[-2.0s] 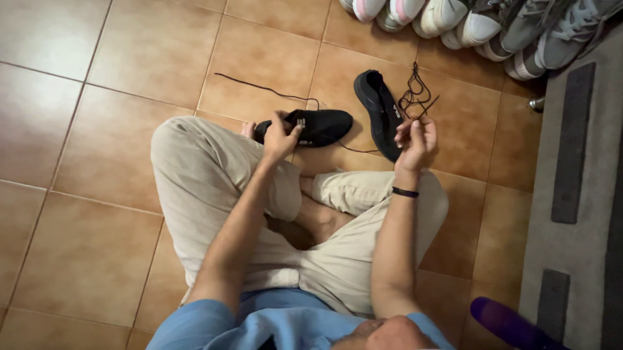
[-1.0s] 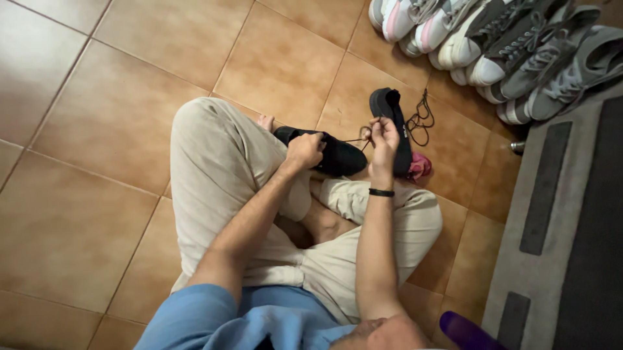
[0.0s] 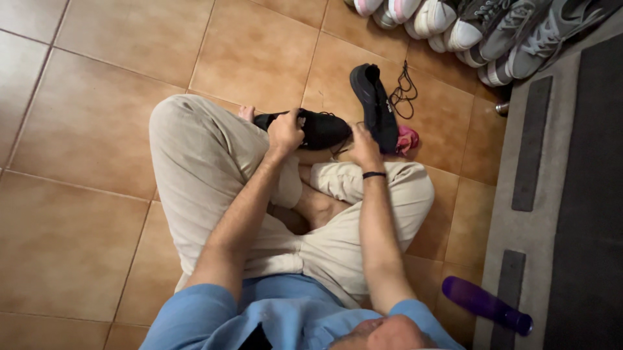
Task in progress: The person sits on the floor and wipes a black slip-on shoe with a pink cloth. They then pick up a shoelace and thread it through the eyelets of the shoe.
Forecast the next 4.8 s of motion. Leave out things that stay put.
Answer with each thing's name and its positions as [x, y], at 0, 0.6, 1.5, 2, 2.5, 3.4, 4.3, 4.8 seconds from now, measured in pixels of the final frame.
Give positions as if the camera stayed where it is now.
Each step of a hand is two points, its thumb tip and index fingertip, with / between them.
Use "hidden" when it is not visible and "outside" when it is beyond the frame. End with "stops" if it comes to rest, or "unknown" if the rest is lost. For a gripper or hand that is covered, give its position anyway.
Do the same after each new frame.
black shoelace: [339, 150] [352, 149] [343, 150] [344, 148] [360, 145] [332, 150] [366, 101] [377, 101]
left hand: [300, 121]/[300, 113] [298, 122]/[299, 111] [298, 124]/[298, 113] [297, 128]/[298, 115] [298, 129]/[298, 115] [297, 128]/[298, 116] [297, 134]/[301, 118] [300, 129]/[301, 119]
right hand: [355, 146]/[351, 123] [375, 136]/[379, 136] [356, 155]/[357, 145] [339, 162]/[343, 160] [331, 151]/[336, 148] [343, 146]/[341, 143] [432, 89]/[423, 87] [455, 98]/[445, 89]

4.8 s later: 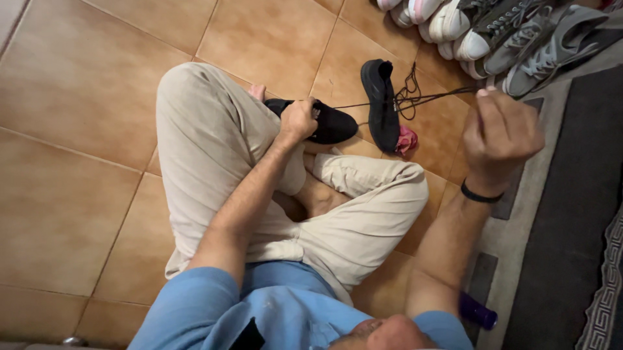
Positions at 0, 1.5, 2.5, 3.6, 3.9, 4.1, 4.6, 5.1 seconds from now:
black slip-on shoe: [314, 122] [311, 131] [334, 107] [328, 105] [331, 106] [329, 106] [331, 109] [324, 108]
black shoelace: [409, 99] [381, 148] [361, 135] [386, 146] [387, 147] [388, 148] [392, 151] [358, 138]
left hand: [312, 114]/[314, 103] [325, 110]/[312, 121] [327, 113]/[319, 120] [330, 110]/[319, 125] [329, 111]/[319, 122] [325, 112]/[319, 120] [314, 117]/[312, 120] [322, 114]/[315, 120]
right hand: [490, 108]/[484, 98] [428, 113]/[431, 103] [362, 109]/[364, 107] [349, 110]/[352, 107] [350, 108]/[351, 106] [350, 111]/[355, 101] [355, 110]/[357, 108] [364, 108]/[368, 109]

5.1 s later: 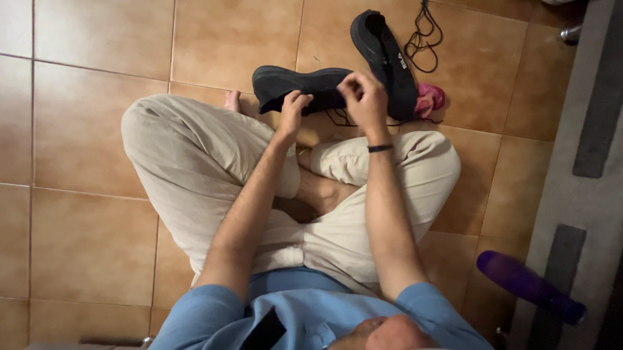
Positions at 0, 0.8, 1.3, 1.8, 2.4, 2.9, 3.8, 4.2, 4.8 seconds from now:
black shoelace: [343, 119] [379, 129] [378, 131] [377, 132] [373, 128] [342, 127] [271, 119] [249, 122] [232, 118]
left hand: [309, 96]/[304, 104] [291, 97]/[301, 89] [305, 102]/[309, 100] [312, 100]/[312, 101] [315, 102]/[314, 94] [317, 98]/[313, 103] [245, 135]/[240, 131] [204, 152]/[200, 151] [207, 125]/[210, 127]
right hand: [341, 81]/[347, 82] [329, 87]/[331, 84] [325, 93]/[327, 91] [324, 95]/[326, 93] [329, 87]/[328, 84] [326, 93]/[328, 87] [334, 91]/[323, 72] [345, 87]/[347, 66] [328, 94]/[327, 78]

